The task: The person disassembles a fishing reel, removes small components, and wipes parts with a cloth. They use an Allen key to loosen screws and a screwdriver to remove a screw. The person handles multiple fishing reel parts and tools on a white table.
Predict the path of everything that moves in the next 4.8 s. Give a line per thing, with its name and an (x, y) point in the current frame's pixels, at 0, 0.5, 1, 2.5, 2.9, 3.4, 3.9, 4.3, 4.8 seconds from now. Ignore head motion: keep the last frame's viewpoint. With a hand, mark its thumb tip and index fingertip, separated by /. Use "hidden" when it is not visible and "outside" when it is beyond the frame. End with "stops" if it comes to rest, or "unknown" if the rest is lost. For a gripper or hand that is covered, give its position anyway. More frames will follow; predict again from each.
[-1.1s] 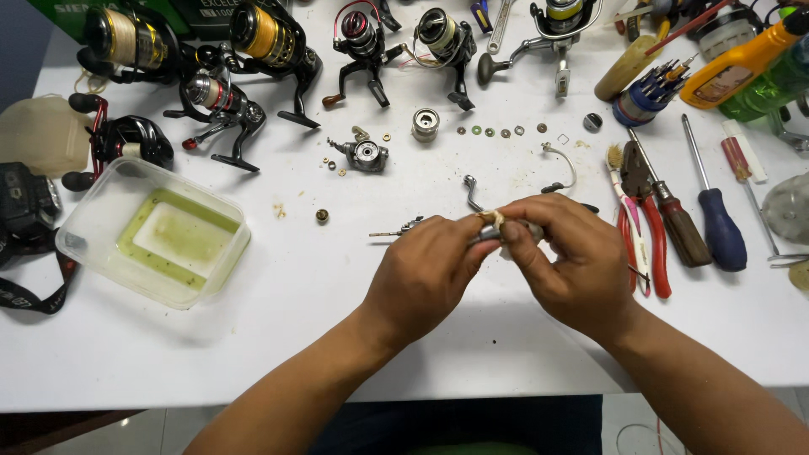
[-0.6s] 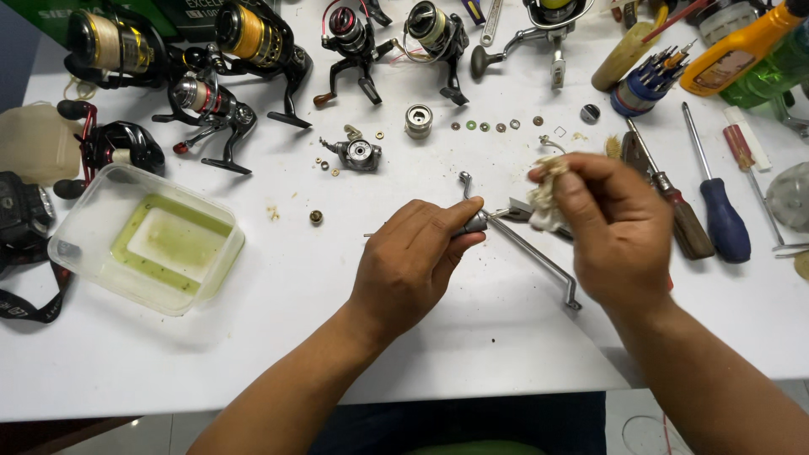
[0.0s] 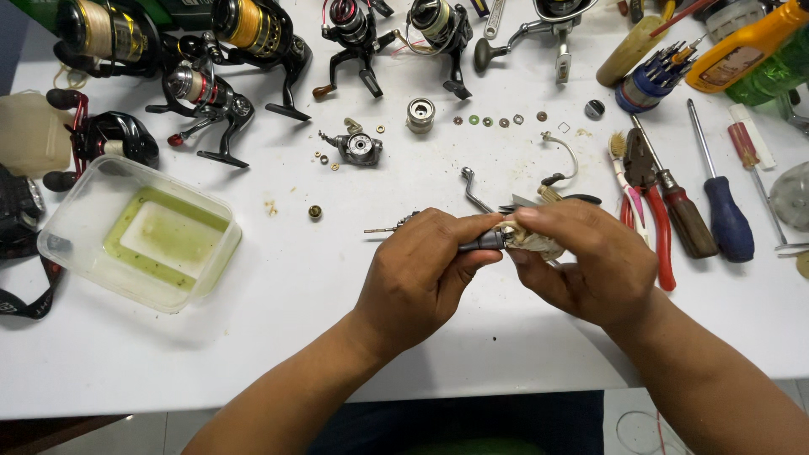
small dark grey reel part: (487, 240) (490, 245) (507, 249) (467, 263) (458, 261) (359, 212) (219, 258) (353, 214) (420, 248)
stained white cloth: (531, 240) (533, 250) (560, 253) (499, 243) (553, 201) (616, 181) (621, 207) (672, 226) (672, 226)
clear plastic tub with green liquid: (142, 233) (142, 233) (142, 233) (142, 233) (142, 233) (142, 233) (142, 233) (142, 233) (329, 164)
left hand: (492, 251)/(495, 220) (494, 256)/(488, 231) (499, 266)/(482, 251) (466, 231)/(485, 225) (454, 224)/(480, 226) (334, 182)/(363, 173) (203, 238)/(217, 232) (345, 193)/(347, 188) (427, 224)/(431, 215)
right hand: (517, 246)/(524, 212) (518, 253)/(516, 216) (531, 254)/(528, 230) (516, 260)/(495, 253) (577, 179)/(573, 161) (603, 182)/(603, 162) (596, 172)/(594, 170) (499, 206)/(497, 200) (420, 169)/(417, 167)

